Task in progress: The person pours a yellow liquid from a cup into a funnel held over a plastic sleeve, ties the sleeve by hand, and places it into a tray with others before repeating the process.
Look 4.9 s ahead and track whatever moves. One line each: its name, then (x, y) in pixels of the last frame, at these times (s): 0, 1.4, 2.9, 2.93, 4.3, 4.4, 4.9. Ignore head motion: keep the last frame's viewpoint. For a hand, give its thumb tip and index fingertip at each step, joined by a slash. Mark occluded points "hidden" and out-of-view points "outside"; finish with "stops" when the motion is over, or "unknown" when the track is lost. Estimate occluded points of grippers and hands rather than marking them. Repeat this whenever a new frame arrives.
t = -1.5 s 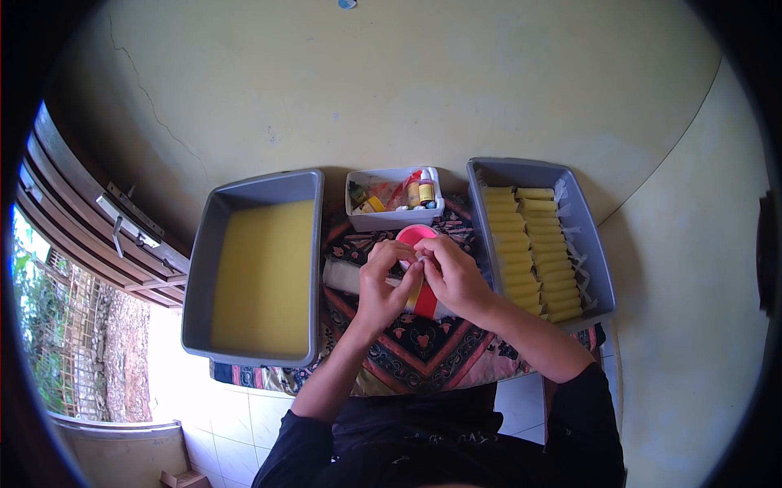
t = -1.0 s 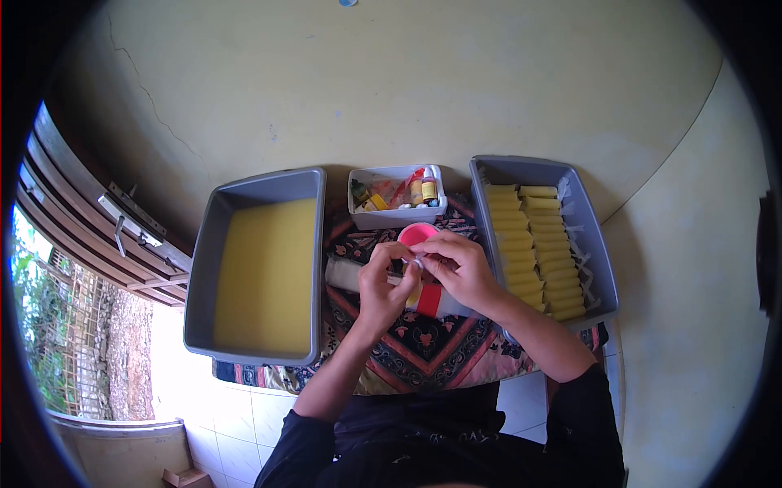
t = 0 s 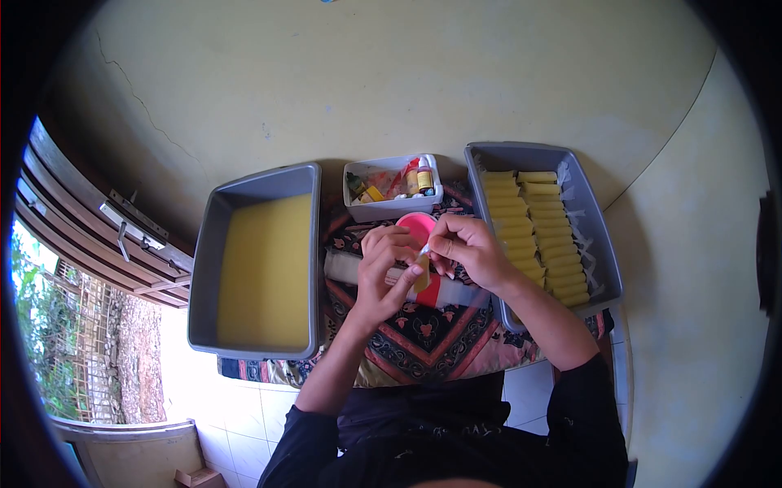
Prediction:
plastic sleeve of yellow liquid: (422, 272) (431, 271) (403, 296) (403, 296) (417, 306) (417, 312) (415, 314)
left hand: (423, 265)/(414, 256) (454, 263)/(433, 250) (389, 247)/(391, 250) (389, 249)/(391, 251) (422, 281)/(425, 280) (422, 286)/(425, 283) (420, 291)/(425, 285)
right hand: (429, 238)/(435, 247) (453, 227)/(450, 243) (404, 231)/(402, 252) (403, 230)/(402, 252) (429, 248)/(423, 265) (430, 250)/(424, 268) (437, 245)/(429, 262)

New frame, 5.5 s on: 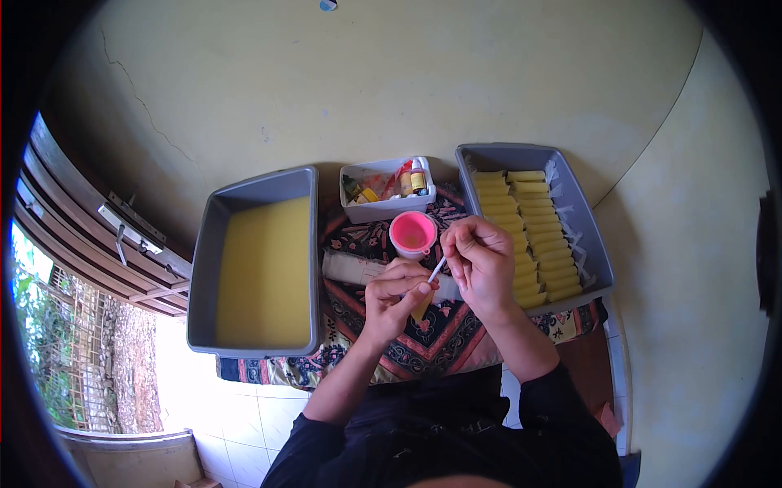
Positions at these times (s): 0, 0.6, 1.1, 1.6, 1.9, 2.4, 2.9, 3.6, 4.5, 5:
plastic sleeve of yellow liquid: (423, 301) (425, 262) (463, 232) (542, 231) (555, 207) (543, 196) (537, 194) (533, 193) stops
left hand: (428, 286)/(435, 284) (423, 273)/(429, 258) (464, 240)/(466, 225) (506, 224)/(492, 200) (549, 206)/(537, 183) (529, 179)/(526, 177) (528, 187)/(526, 189) (531, 187)/(526, 191) (529, 195)/(524, 198) (529, 200)/(520, 196)
right hand: (460, 223)/(452, 240) (481, 205)/(486, 180) (472, 258)/(474, 236) (557, 241)/(567, 221) (563, 214)/(572, 196) (563, 202)/(570, 187) (556, 197)/(557, 190) (550, 197)/(553, 192) (546, 202)/(546, 188) (544, 204)/(545, 183)

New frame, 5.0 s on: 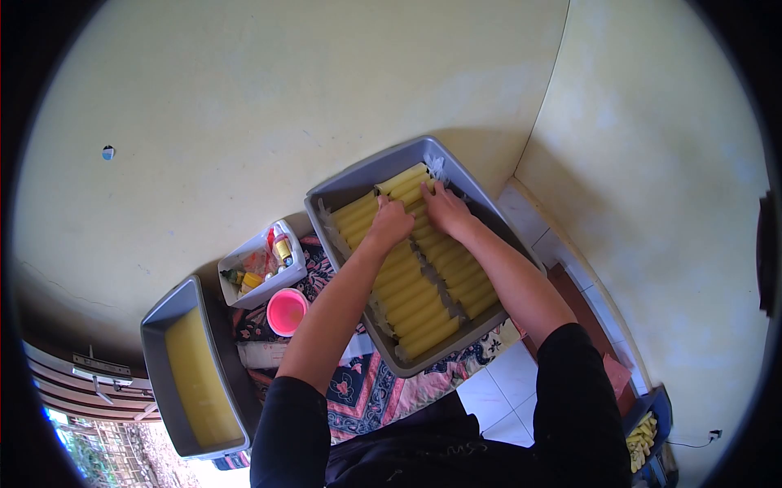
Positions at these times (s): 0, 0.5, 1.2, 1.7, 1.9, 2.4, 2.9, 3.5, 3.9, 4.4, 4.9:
left hand: (411, 212)/(401, 210) (415, 221)/(404, 213) (407, 216)/(400, 208) (407, 224)/(397, 222) (405, 231)/(396, 226) (338, 290)/(333, 278) (281, 344)/(277, 332) (291, 354)/(287, 341) (331, 359)/(330, 346) (334, 361)/(332, 345) (333, 354)/(328, 346)
right hand: (433, 207)/(427, 180) (430, 203)/(433, 183) (433, 200)/(436, 180) (441, 203)/(445, 190) (437, 212)/(443, 203) (372, 269)/(378, 255) (298, 328)/(295, 316) (310, 336)/(310, 332) (360, 353)/(351, 336) (349, 356)/(342, 343) (341, 353)/(341, 346)

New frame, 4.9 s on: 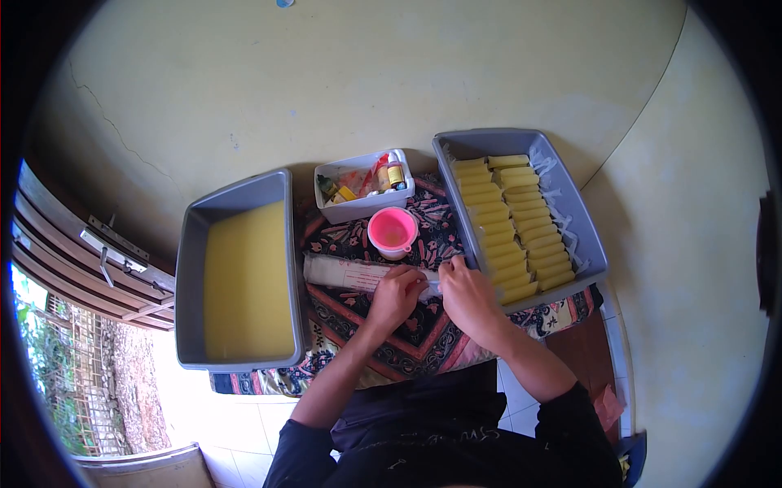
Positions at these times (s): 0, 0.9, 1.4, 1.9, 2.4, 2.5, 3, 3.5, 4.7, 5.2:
clear plastic sleeve: (433, 279) (449, 258) (459, 241) (404, 276) (365, 288) (362, 291) (349, 285) (353, 286) (373, 277) (364, 280)
pink funnel: (392, 229) (392, 229) (392, 229) (392, 229) (392, 229) (392, 229) (392, 229) (390, 229) (388, 207) (362, 218)
left hand: (423, 284)/(421, 275) (416, 277)/(417, 272) (425, 281)/(419, 260) (405, 275)/(399, 264) (364, 263)/(359, 253) (360, 255)/(358, 243) (353, 254)/(352, 253) (355, 257)/(351, 254) (373, 242)/(370, 239) (372, 248)/(365, 234)
right hand: (443, 280)/(446, 273) (470, 225)/(481, 224) (478, 202)/(473, 208) (421, 255)/(404, 236) (378, 255)/(375, 238) (378, 248)/(376, 243) (391, 236)/(389, 228) (403, 247)/(401, 244) (410, 223)/(411, 213) (381, 238)/(378, 219)

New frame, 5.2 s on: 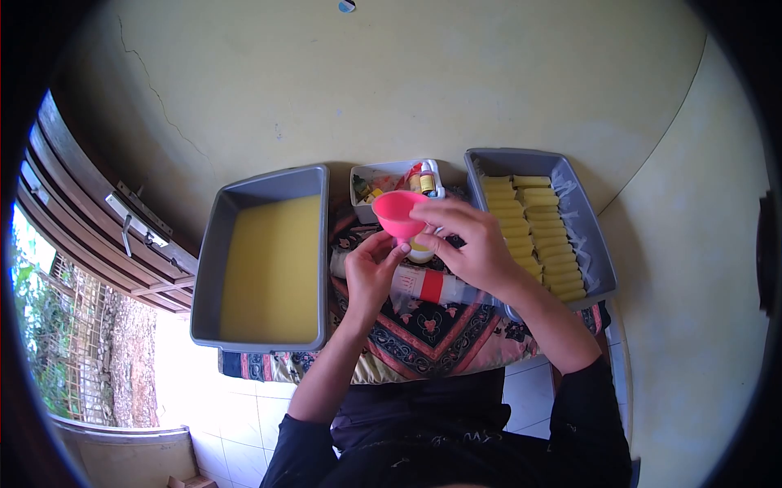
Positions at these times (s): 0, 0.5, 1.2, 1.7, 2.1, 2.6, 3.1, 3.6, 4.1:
clear plastic sleeve: (396, 273) (395, 274) (406, 290) (424, 277) (420, 270) stops
pink funnel: (401, 215) (384, 219) (403, 236) (425, 210) stops
translucent plastic cup: (420, 249) (422, 238) (439, 190) (434, 150) (431, 148) (430, 144) (436, 142) (437, 144) (434, 148)
left hand: (407, 243)/(401, 231) (392, 244)/(396, 234) (404, 258)/(411, 253) (423, 237)/(429, 230) stops
right hand: (424, 230)/(422, 213) (435, 229)/(450, 240) (461, 185)/(464, 198) (464, 149)/(474, 168) (461, 145)/(476, 164) (461, 140)/(471, 161) (466, 140)/(470, 161) (467, 141)/(472, 163) (463, 147)/(473, 168)

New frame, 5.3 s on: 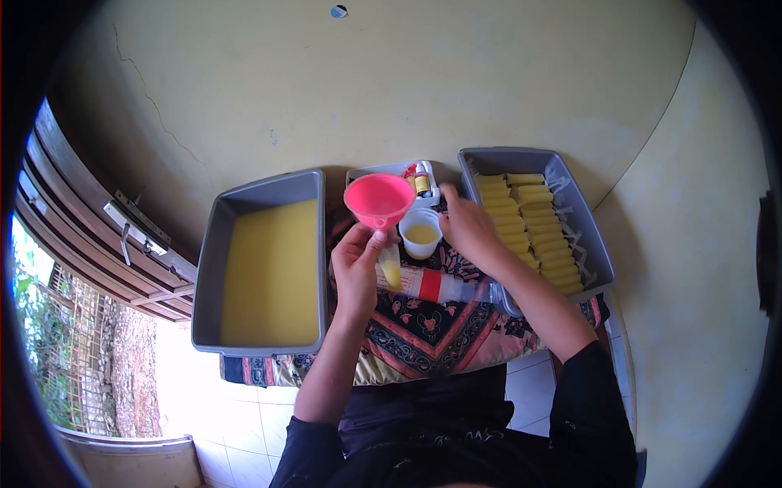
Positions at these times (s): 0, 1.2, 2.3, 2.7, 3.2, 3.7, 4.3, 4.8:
clear plastic sleeve: (390, 265) (406, 266) (429, 276) (422, 280) (417, 291) (416, 295) (428, 302) (423, 296)
pink funnel: (379, 201) (426, 228) stops
translucent plastic cup: (420, 232) (436, 239) stops
left hand: (382, 227)/(389, 223) (407, 234)/(406, 223) (439, 243)/(442, 264) (429, 246)/(431, 265) (428, 268)/(430, 273) (422, 280)/(421, 286) (430, 287)/(428, 281) (425, 291)/(424, 284)
right hand: (443, 214)/(447, 195) (414, 248)/(412, 228) (447, 206)/(443, 205) (444, 243)/(441, 233) (444, 262)/(450, 266) (443, 250)/(454, 269) (429, 269)/(431, 272) (431, 276)/(437, 275)

